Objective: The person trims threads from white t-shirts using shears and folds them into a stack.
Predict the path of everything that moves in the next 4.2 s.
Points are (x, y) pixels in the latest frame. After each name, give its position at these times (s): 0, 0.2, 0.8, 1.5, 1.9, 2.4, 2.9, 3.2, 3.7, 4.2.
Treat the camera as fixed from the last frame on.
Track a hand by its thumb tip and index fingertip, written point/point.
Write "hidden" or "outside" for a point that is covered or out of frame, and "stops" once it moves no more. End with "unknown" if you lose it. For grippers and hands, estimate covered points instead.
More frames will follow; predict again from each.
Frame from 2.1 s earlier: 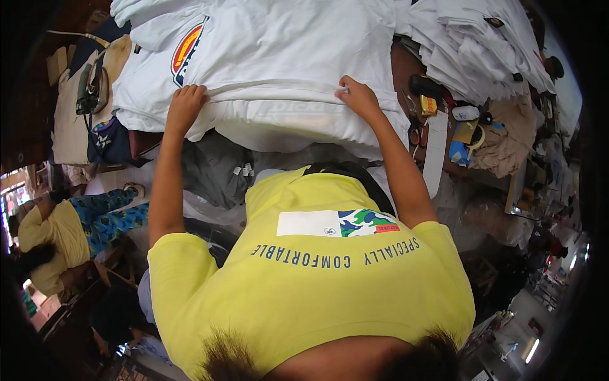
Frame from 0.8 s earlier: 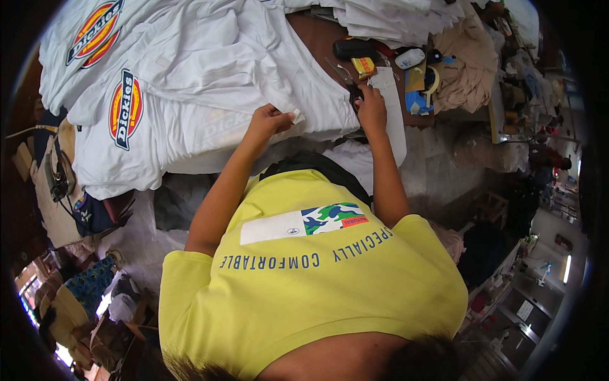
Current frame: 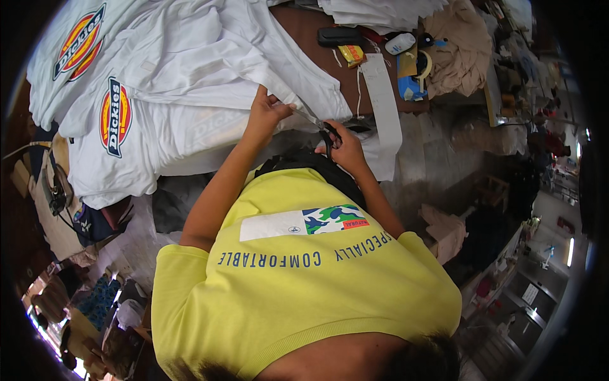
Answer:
black-handled shears: (321, 126) (320, 124) (316, 122) (315, 119) (305, 109) (302, 108) (303, 109) (302, 108) (300, 104) (306, 88)
left hand: (295, 106)/(280, 77) (290, 107)/(274, 76) (288, 105)/(270, 78) (284, 103)/(262, 75) (283, 104)/(261, 76) (279, 104)/(257, 77) (273, 101)/(252, 75) (274, 101)/(252, 74) (276, 101)/(253, 74) (283, 99)/(261, 75)
right hand: (316, 151)/(327, 123) (314, 150)/(325, 122) (312, 145)/(321, 119) (310, 140)/(319, 116) (303, 138)/(314, 109) (301, 135)/(312, 106) (303, 138)/(312, 108) (300, 135)/(309, 108) (300, 132)/(309, 104) (294, 115)/(308, 93)

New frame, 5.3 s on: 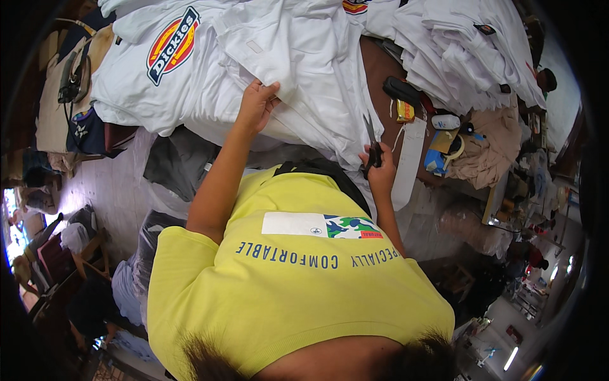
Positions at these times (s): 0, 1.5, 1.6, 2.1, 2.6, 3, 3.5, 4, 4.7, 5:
white Dickies sleeveless shirt: (295, 67) (292, 67) (291, 67) (291, 66) (291, 64) (290, 62) (289, 60) (288, 56) (285, 51) (284, 50)
black-handled shears: (373, 145) (323, 121) (322, 120) (326, 127) (320, 117) (321, 117) (318, 115) (311, 105) stops
left hand: (277, 83)/(276, 73) (293, 110)/(292, 99) (293, 109)/(293, 99) (294, 105)/(293, 96) (296, 106)/(295, 97) (290, 100)/(289, 90) (292, 99)/(290, 88) (286, 95)/(286, 86) (283, 89)/(282, 80) (280, 85)/(280, 75)
right hand: (360, 154)/(376, 144) (320, 147)/(332, 122) (317, 147)/(332, 121) (325, 146)/(335, 130) (315, 142)/(329, 119) (315, 143)/(331, 120) (310, 139)/(327, 118) (305, 133)/(322, 108) (301, 132)/(319, 107) (301, 130)/(321, 104)

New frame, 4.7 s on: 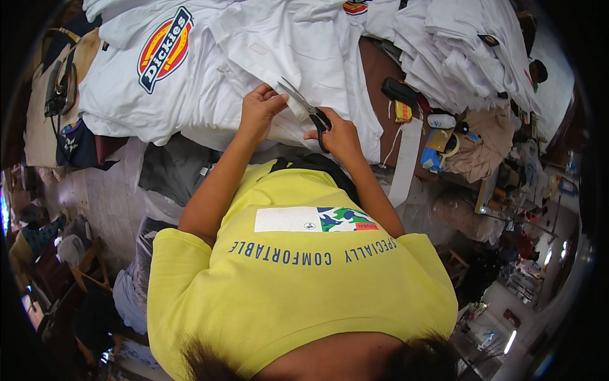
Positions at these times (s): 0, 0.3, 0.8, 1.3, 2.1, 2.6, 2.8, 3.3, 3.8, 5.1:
white Dickies sleeveless shirt: (285, 55) (285, 54) (284, 54) (283, 52) (282, 50) (282, 49) (281, 49) (283, 47) (283, 47) (310, 68)
black-handled shears: (312, 110) (310, 108) (307, 107) (303, 102) (291, 92) (288, 90) (282, 84) (295, 92) (281, 84) (391, 132)
left hand: (284, 95)/(283, 85) (282, 91)/(280, 80) (276, 86)/(275, 76) (271, 84)/(270, 73) (266, 84)/(265, 73) (268, 84)/(266, 74) (269, 84)/(266, 73) (255, 74)/(258, 68) (257, 72)/(257, 66) (287, 114)/(288, 99)
right hand: (304, 138)/(320, 111) (303, 136)/(322, 108) (302, 134)/(320, 106) (298, 128)/(313, 103) (291, 123)/(308, 93) (288, 123)/(305, 94) (282, 118)/(300, 88) (289, 116)/(304, 99) (278, 114)/(298, 87) (393, 136)/(400, 125)

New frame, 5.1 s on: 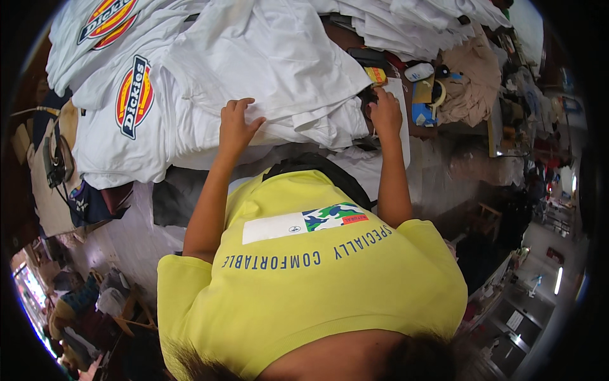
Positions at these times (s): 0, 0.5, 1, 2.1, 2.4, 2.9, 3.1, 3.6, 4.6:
white Dickies sleeveless shirt: (266, 67) (240, 59) (217, 118) (181, 162) (240, 163) (246, 98) (230, 190) (233, 95) (220, 100)
black-handled shears: (367, 99) (357, 108) (357, 108) (357, 108) (357, 108) (357, 108) (357, 108) (357, 108) hidden
left hand: (260, 117)/(256, 103) (247, 95)/(242, 89) (224, 200)/(233, 186) (155, 127)/(161, 103) (194, 190)/(201, 166) (161, 157)/(163, 135) (94, 174)/(95, 154) (137, 53)/(125, 42) (55, 142)/(49, 141)
right hand: (374, 103)/(377, 89) (259, 74)/(253, 77) (229, 40)/(229, 11) (368, 97)/(348, 58) (279, 168)/(270, 149) (341, 133)/(335, 83) (413, 136)/(400, 93) (340, 24)/(337, 15) (489, 75)/(500, 70)

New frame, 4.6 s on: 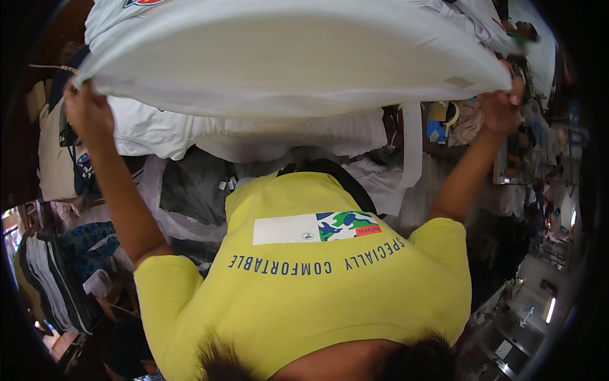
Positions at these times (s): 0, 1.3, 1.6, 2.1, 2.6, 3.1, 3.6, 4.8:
white Dickies sleeveless shirt: (290, 62) outside (274, 31) (275, 41) (270, 53) (277, 61) (277, 61) (277, 98)
right hand: (497, 88)/(507, 83) (536, 61)/(530, 46) (403, 88)/(402, 79) (388, 109)/(391, 103) (384, 114)/(389, 110) (381, 116)/(388, 108) (378, 111)/(386, 107) (376, 152)/(384, 144)

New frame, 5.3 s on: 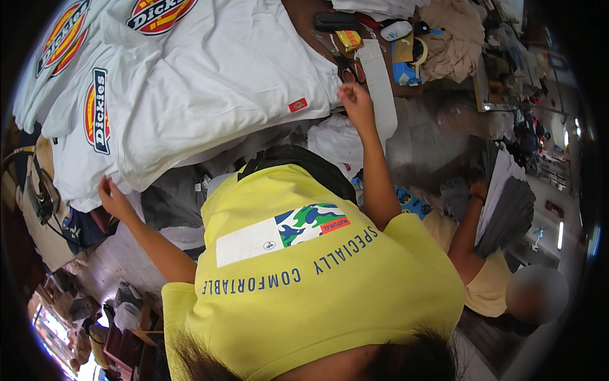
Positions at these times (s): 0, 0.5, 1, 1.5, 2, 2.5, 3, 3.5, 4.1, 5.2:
white Dickies sleeveless shirt: (209, 81) (202, 70) (205, 101) (205, 102) (220, 102) (240, 117) (257, 169) (245, 156) (242, 135) (224, 87)
left hand: (110, 180)/(104, 175) (107, 160)/(108, 162) (141, 135)/(122, 126) (130, 142)/(120, 150) (166, 117)/(152, 116) (173, 148)/(183, 136) (148, 231)/(153, 182) (140, 209)/(141, 164) (145, 187)/(149, 165) (136, 84)/(143, 79)
right hand: (340, 92)/(341, 90) (320, 61)/(323, 62) (293, 80)/(295, 62) (316, 78)/(322, 70) (275, 60)/(276, 69) (304, 131)/(296, 127) (404, 187)/(371, 157) (360, 172)/(344, 140) (358, 113)/(339, 108) (290, 7)/(274, 16)

